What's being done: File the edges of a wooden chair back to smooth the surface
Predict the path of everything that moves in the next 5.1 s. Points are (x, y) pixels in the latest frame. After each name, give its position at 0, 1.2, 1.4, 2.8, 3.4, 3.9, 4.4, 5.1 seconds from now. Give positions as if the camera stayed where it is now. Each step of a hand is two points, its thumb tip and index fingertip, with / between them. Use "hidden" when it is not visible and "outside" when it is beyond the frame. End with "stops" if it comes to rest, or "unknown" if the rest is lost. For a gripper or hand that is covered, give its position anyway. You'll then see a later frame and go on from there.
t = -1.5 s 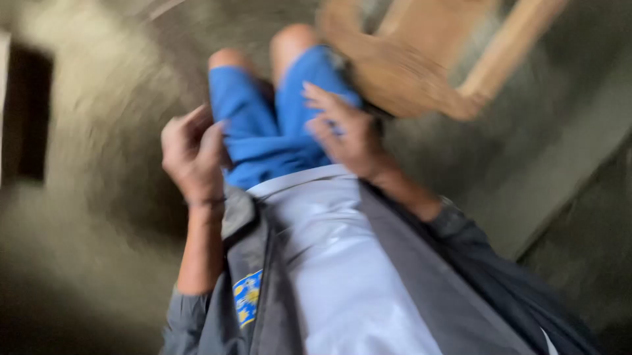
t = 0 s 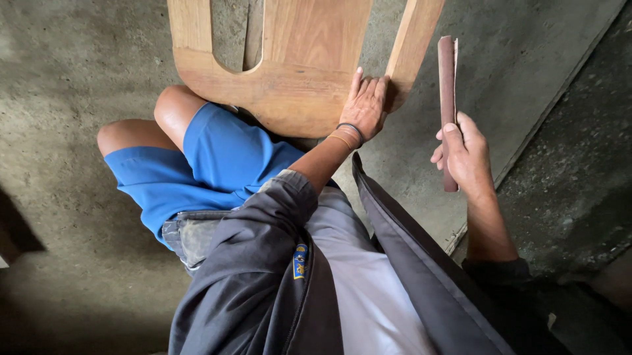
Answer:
reddish sandpaper-wrapped filing stick: (448, 113) (351, 105) (346, 107) (358, 101) (358, 102) (343, 105) (353, 102) (349, 105)
wooden chair back: (308, 64) (263, 74) (253, 73) (256, 80) (253, 80) (258, 76) (259, 81) (259, 73)
left hand: (383, 113)/(385, 77) (321, 115)/(334, 95) (319, 115)/(282, 64) (316, 104)/(262, 50) stops
right hand: (452, 126)/(447, 112) (327, 105)/(358, 107) (337, 109)/(355, 115) (334, 105)/(351, 98) (342, 102)/(349, 100) (323, 103)/(343, 108) (339, 103)/(345, 101) (344, 101)/(348, 106)

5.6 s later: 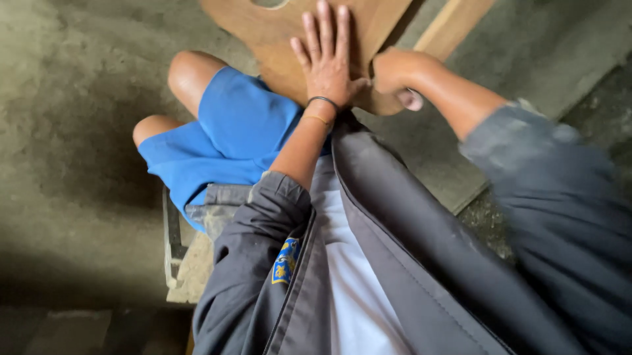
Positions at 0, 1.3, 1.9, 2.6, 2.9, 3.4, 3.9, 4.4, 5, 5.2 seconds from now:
reddish sandpaper-wrapped filing stick: (401, 92) (414, 79) (404, 82) (403, 89) (404, 87) (414, 92) (398, 90) (557, 70) (457, 48) (458, 53)
wooden chair back: (338, 32) (343, 17) (344, 24) (339, 27) (345, 23) (342, 26) (338, 29) (332, 31) (331, 26) (335, 21)
left hand: (368, 88)/(340, 10) (370, 85)/(349, 10) (372, 85)/(349, 8) (374, 87)/(351, 12) (370, 85)/(351, 10) (371, 82)/(348, 9) (369, 82)/(347, 10) (390, 84)/(397, 73) (391, 121)/(392, 74) (392, 128)/(394, 77)
right hand: (381, 84)/(401, 98) (390, 78)/(396, 74) (381, 82)/(392, 85) (394, 85)/(410, 89) (381, 86)/(396, 82) (403, 89)/(416, 103) (381, 84)/(392, 79) (559, 61)/(581, 27) outside/(476, 9) (491, 2)/(477, 5)

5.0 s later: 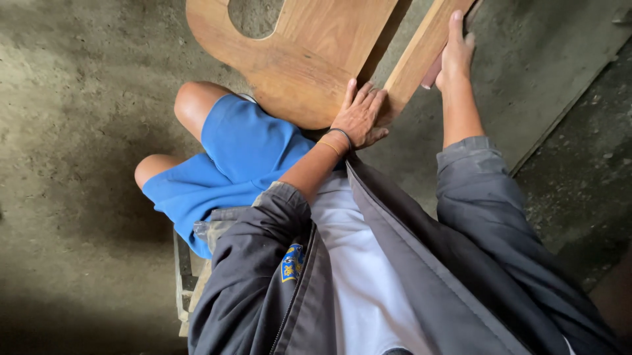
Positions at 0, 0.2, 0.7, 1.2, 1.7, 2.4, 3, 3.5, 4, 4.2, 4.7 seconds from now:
reddish sandpaper-wrapped filing stick: (441, 61) (443, 66) (448, 66) (467, 100) (412, 116) (387, 102) (392, 100) (384, 98) (387, 104) (388, 101) (380, 92)
wooden chair back: (321, 54) (325, 50) (325, 64) (324, 73) (326, 73) (327, 72) (325, 69) (328, 66) stops
left hand: (388, 134)/(383, 91) (389, 142)/(385, 93) (396, 149)/(389, 97) (376, 165)/(388, 119) (361, 137)/(350, 77) stops
right hand: (460, 13)/(454, 26) (466, 17)/(454, 22) (464, 30)/(456, 39) (461, 128)/(471, 89) (412, 119)/(398, 103) (391, 110)/(391, 108) (391, 114)/(383, 116) (355, 123)/(375, 110) (382, 119)/(381, 119) (383, 119)/(377, 119) (358, 130)/(377, 115)

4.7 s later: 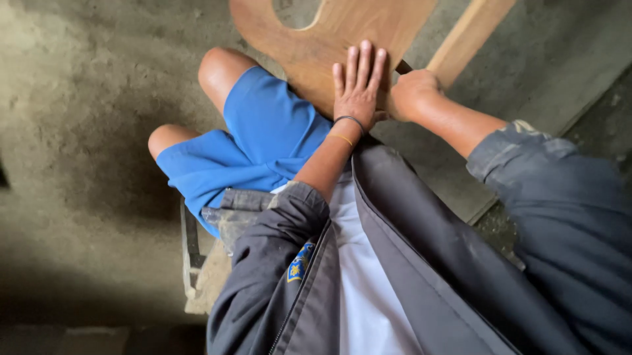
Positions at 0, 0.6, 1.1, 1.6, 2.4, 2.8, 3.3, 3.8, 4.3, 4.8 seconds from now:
reddish sandpaper-wrapped filing stick: (410, 76) (418, 86) (453, 79) (428, 91) (423, 86) (419, 87) (408, 78) (422, 90) (419, 90) (460, 68)
left hand: (386, 121)/(380, 53) (377, 112)/(379, 54) (383, 121)/(379, 55) stops
right hand: (383, 115)/(403, 101) (420, 115)/(418, 123) (476, 91)/(468, 87) (441, 100)/(403, 81) (426, 91)/(404, 80) (422, 99)/(405, 93) (407, 91)/(409, 91) (429, 102)/(413, 92) (424, 101)/(413, 95) (485, 80)/(426, 54)

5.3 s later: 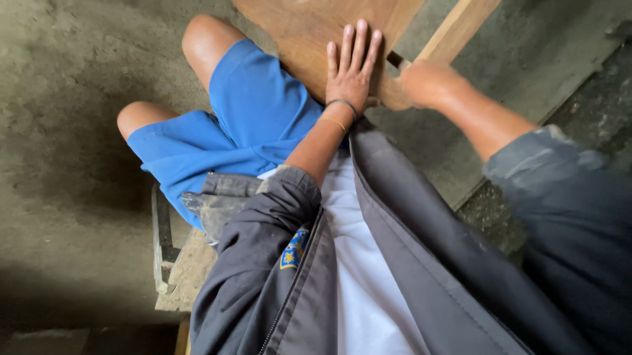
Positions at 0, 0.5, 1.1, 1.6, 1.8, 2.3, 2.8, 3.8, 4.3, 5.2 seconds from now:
reddish sandpaper-wrapped filing stick: (412, 71) (418, 76) (401, 67) (406, 68) (404, 72) (403, 67) (475, 56) (495, 78) (458, 91) (423, 90)
left hand: (371, 101)/(377, 35) (374, 107)/(378, 35) (374, 106)/(377, 35) (376, 107)/(376, 34) (375, 110)/(378, 37) (374, 82)/(377, 35) (375, 108)/(376, 35) (394, 91)/(415, 72) (373, 110)/(377, 36) (370, 109)/(376, 36)
right hand: (414, 85)/(404, 71) (426, 84)/(389, 63) (395, 82)/(402, 80) (413, 77)/(410, 83) (409, 83)/(408, 89) (371, 103)/(394, 84) (498, 71)/(504, 69) (505, 103)/(501, 73) (471, 100)/(463, 94) (453, 107)/(401, 67)

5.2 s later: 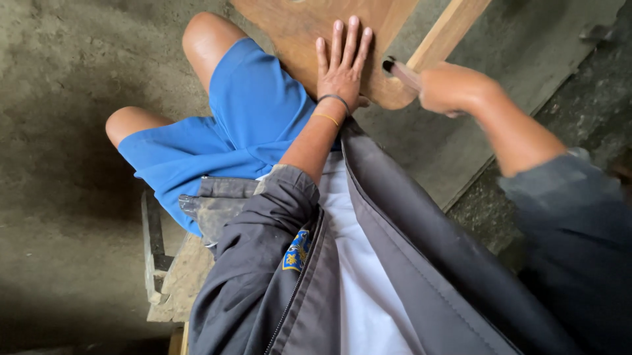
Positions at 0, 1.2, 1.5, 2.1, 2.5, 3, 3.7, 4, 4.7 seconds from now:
reddish sandpaper-wrapped filing stick: (417, 83) (412, 80) (418, 82) (497, 64) (457, 76) (427, 77) (414, 72) (419, 79) (419, 81)
left hand: (364, 105)/(368, 31) (365, 108)/(367, 31) (365, 107)/(367, 31) (391, 88)/(403, 70) (378, 82)/(386, 63) (372, 106)/(375, 34) stops
right hand: (447, 98)/(394, 61) (415, 89)/(405, 84) (425, 91)/(416, 88) (515, 72)/(494, 56) (470, 84)/(465, 91) (442, 84)/(400, 53) (413, 78)/(412, 84) (423, 81)/(397, 67) (430, 83)/(402, 66)

